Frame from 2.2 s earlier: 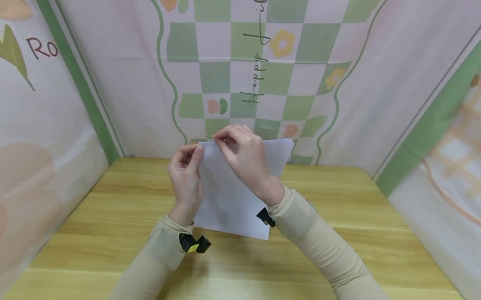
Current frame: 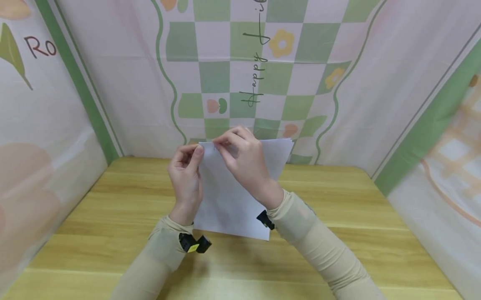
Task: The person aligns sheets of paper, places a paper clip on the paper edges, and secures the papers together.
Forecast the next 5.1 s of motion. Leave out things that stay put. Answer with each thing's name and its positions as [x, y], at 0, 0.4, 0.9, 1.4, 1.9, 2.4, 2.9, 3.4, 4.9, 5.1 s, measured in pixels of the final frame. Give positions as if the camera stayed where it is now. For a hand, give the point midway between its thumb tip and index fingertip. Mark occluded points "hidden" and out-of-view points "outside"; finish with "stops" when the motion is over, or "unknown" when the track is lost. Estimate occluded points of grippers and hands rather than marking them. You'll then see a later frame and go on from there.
right hand: [225, 144] [225, 143] [224, 145] [228, 142] [246, 142] [265, 141] [284, 134] [285, 148] [276, 171] [276, 170]

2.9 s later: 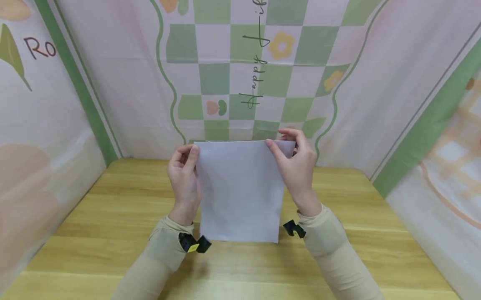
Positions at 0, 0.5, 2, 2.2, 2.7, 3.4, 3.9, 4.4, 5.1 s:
small paper clip: [207, 148] [208, 147] [209, 146] [210, 144] [215, 137] [219, 135] [222, 136] [224, 138] hidden
left hand: [207, 145] [207, 145] [208, 144] [211, 146] [219, 159] [223, 173] [226, 174] stops
right hand: [284, 136] [285, 150] [276, 172] [276, 172] [277, 170] [280, 170] [284, 171] [286, 176] [287, 178]

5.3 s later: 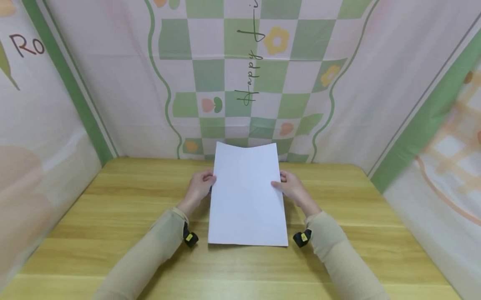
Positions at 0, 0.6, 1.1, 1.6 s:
left hand: [226, 175] [229, 178] [229, 181] [230, 184]
right hand: [283, 177] [283, 182] [284, 185] [285, 187]

